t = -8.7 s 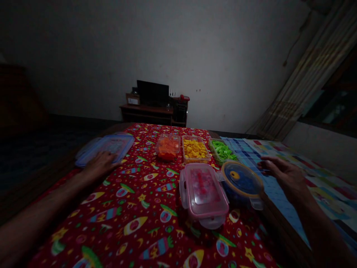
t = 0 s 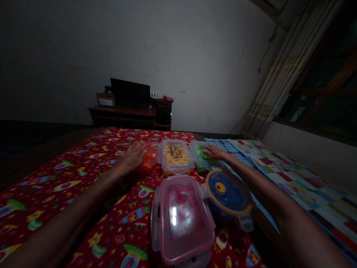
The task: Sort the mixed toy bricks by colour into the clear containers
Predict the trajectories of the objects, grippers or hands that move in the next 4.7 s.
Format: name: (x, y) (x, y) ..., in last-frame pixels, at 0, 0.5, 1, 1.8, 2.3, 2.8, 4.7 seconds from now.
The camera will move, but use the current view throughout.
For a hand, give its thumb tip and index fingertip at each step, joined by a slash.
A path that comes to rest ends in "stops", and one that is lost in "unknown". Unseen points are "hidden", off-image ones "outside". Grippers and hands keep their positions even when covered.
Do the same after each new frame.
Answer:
pink-lidded rectangular container: (183, 219) (183, 219) (183, 219) (183, 219) (184, 211) (183, 203) (183, 202)
round container of blue bricks: (229, 196) (229, 196) (229, 196) (229, 196) (226, 192) (224, 189) (219, 204)
left hand: (144, 154)/(149, 150) (147, 159)/(152, 159) unknown

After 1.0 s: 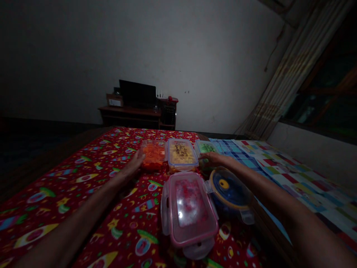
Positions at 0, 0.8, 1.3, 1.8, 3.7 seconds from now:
pink-lidded rectangular container: (190, 210) (190, 210) (189, 204) (188, 196) (188, 197)
round container of blue bricks: (230, 192) (230, 192) (229, 189) (227, 186) (222, 199)
right hand: (206, 168)/(198, 161) (249, 182)/(245, 175) (244, 211)/(236, 198) (241, 213)/(233, 195) (188, 160)/(179, 157)

